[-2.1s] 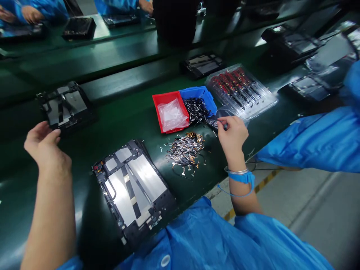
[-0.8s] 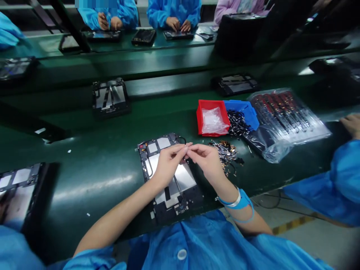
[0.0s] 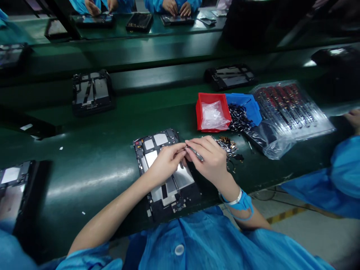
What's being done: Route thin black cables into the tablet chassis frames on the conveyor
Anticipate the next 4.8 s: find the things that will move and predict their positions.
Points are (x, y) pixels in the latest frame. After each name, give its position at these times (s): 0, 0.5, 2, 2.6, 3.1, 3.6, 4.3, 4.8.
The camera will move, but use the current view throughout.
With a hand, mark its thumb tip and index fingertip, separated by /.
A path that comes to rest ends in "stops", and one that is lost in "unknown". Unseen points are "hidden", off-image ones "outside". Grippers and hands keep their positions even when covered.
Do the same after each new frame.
black tablet chassis with silver panels: (232, 76) (232, 76) (232, 76) (232, 76) (208, 76) (192, 112) (160, 184) (173, 174)
thin black cable: (184, 145) (183, 133) (177, 138) (202, 138) (201, 135) (204, 134) (186, 158) (145, 187)
left hand: (188, 151)/(194, 154) (184, 145)/(186, 148) (177, 145)/(166, 122) (180, 110)/(177, 102) (191, 80)/(185, 79) unknown
right hand: (189, 147)/(184, 144) (205, 128)/(198, 129) (218, 115)/(213, 112) (207, 133)/(204, 137) (210, 132)/(206, 137) (214, 131)/(209, 134) (188, 158)/(195, 155) (146, 188)/(148, 182)

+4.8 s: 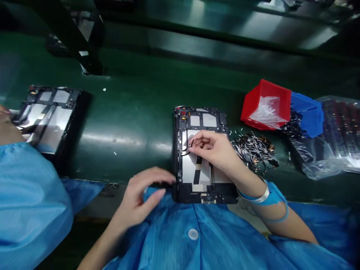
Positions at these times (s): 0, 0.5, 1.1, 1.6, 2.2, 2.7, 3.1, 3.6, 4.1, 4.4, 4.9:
black tablet chassis with silver panels: (204, 155) (204, 155) (204, 155) (204, 155) (204, 155) (204, 155) (204, 155) (204, 155) (200, 153) (202, 134) (196, 82)
thin black cable: (187, 149) (186, 149) (186, 148) (190, 146) (189, 145) (188, 144) (189, 141) (188, 142) (185, 144) (187, 119) (184, 73)
left hand: (169, 191)/(181, 183) (174, 168)/(181, 155) (173, 165)/(180, 157) (189, 146)/(189, 146) (179, 163)/(184, 151) (188, 167)/(187, 150) (188, 167)/(188, 150) (188, 170)/(189, 149) (182, 181)/(179, 155) (170, 163)/(165, 136) unknown
right hand: (188, 150)/(190, 146) (188, 144)/(188, 145) (189, 142)/(192, 145) (192, 145)/(193, 147) (192, 141)/(191, 144) (191, 141)/(191, 144) (198, 145)/(193, 142) (198, 142)/(187, 136) (224, 159)/(222, 148) (234, 150)/(230, 129) (298, 170)/(284, 168)

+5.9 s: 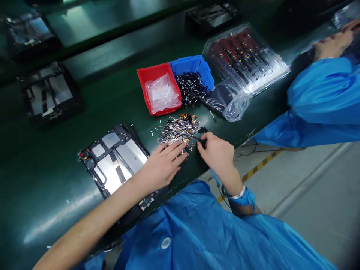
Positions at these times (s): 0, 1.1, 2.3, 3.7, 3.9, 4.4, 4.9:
thin black cable: (192, 137) (199, 147) (194, 148) (192, 150) (192, 150) (182, 151) (150, 154)
left hand: (181, 165)/(186, 154) (184, 153)/(185, 133) (197, 176)/(200, 157) (198, 176)/(201, 157) (198, 174)/(201, 158) (169, 161)/(173, 150) (152, 159)/(152, 160)
right hand: (200, 142)/(201, 140) (214, 147)/(207, 146) (208, 142)/(206, 144) (202, 149)/(198, 148) (207, 147)/(203, 145) (195, 152)/(195, 157) (154, 153)/(160, 157)

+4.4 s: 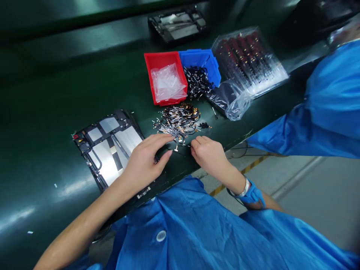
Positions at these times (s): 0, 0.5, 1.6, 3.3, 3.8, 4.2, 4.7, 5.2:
black tablet chassis with silver panels: (179, 24) (179, 24) (179, 24) (142, 25) (140, 70) (138, 111) (136, 173) (125, 181)
thin black cable: (183, 143) (154, 139) (124, 120) (156, 103) (150, 107) (160, 100) (136, 152) (89, 187)
left hand: (171, 149)/(175, 140) (158, 143)/(155, 146) (126, 129)/(127, 101) (116, 30)/(115, 37) unknown
right hand: (194, 146)/(194, 150) (159, 138)/(163, 144) (122, 118)/(122, 120) (160, 97)/(158, 105) (158, 107)/(152, 108) (164, 97)/(164, 102) (130, 149)/(142, 140) (76, 183)/(92, 171)

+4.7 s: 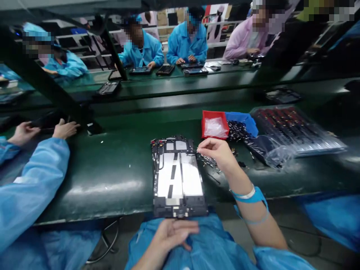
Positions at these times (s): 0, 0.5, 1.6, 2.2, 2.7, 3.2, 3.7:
black tablet chassis with silver panels: (179, 177) (170, 173) (179, 174) stops
thin black cable: (195, 154) (158, 167) (161, 164) (162, 164) (163, 164) (164, 161) (163, 160)
left hand: (187, 227)/(188, 218) (143, 187)/(147, 175) (156, 186)/(157, 174) (158, 186)/(161, 172) (160, 187)/(163, 172) (162, 187)/(165, 175) (162, 190)/(165, 171)
right hand: (195, 150)/(200, 149) (155, 161)/(162, 160) (159, 157)/(164, 159) (160, 159)/(163, 159) (165, 158)/(165, 159) (169, 153)/(167, 149) (169, 159)/(166, 154)

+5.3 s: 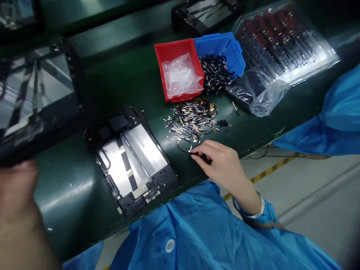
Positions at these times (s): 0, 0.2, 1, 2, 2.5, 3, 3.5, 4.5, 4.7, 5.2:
thin black cable: (184, 148) (180, 147) (193, 143) (185, 163) (185, 163) (187, 164) (189, 164) (187, 163) (187, 160) (194, 143)
right hand: (195, 152)/(193, 153) (183, 150)/(183, 151) (200, 148)/(201, 153) (230, 124)/(225, 125) (228, 143)/(224, 142) (222, 140)/(218, 140) (225, 144)/(223, 145) (217, 154)/(213, 154) (218, 152)/(214, 152) (213, 148)/(209, 149)

